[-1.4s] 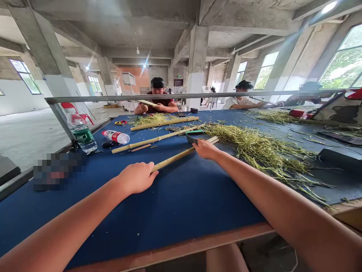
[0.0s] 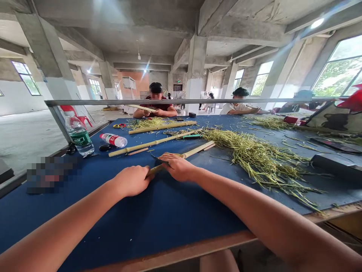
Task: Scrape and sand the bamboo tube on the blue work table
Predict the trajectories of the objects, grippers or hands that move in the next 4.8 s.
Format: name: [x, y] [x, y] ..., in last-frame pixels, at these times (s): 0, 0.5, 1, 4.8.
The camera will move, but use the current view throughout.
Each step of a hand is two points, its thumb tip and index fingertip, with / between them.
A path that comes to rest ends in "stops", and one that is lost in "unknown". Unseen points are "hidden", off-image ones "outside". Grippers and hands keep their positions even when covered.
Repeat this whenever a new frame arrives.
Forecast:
bamboo tube: [183, 156] [175, 161] [182, 157] [174, 161]
dark sandpaper piece: [161, 161] [195, 143] [159, 159] [182, 147]
right hand: [163, 164]/[158, 160] [192, 145]/[195, 149] [163, 166]/[157, 159] [183, 152]/[183, 153]

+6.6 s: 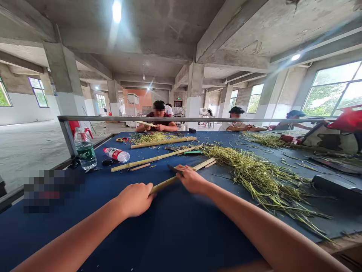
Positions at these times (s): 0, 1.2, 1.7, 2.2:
dark sandpaper piece: [175, 170] [196, 159] [172, 170] [175, 169]
right hand: [178, 174]/[175, 170] [193, 163]/[193, 164] [175, 175]/[173, 171] [174, 175]/[170, 170]

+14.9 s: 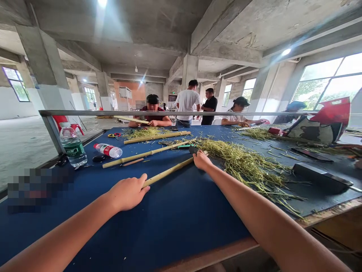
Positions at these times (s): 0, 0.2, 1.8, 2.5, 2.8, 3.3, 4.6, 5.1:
dark sandpaper piece: [193, 150] [171, 161] [169, 160] [165, 163] [175, 159] [188, 152] [169, 156] [190, 147]
right hand: [193, 154]/[192, 156] [174, 165]/[173, 166] [173, 167]/[171, 165] [170, 168]/[167, 164] unknown

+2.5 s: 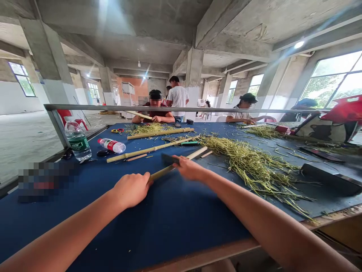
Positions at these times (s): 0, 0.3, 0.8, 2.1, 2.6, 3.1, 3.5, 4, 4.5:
bamboo tube: [171, 167] [173, 165] [173, 166] [169, 164] [170, 164] [175, 158] [170, 162] stops
dark sandpaper piece: [169, 159] [179, 155] [192, 149] [173, 152] [194, 143] [163, 161] [178, 153] [186, 150] [171, 157]
left hand: [150, 181]/[146, 183] [151, 180]/[147, 179] [151, 178]/[146, 184] [149, 178]/[148, 176] [151, 177]/[145, 183] [149, 179]/[146, 181] [150, 177]/[144, 185] [151, 177]/[145, 185] [150, 178]/[146, 182]

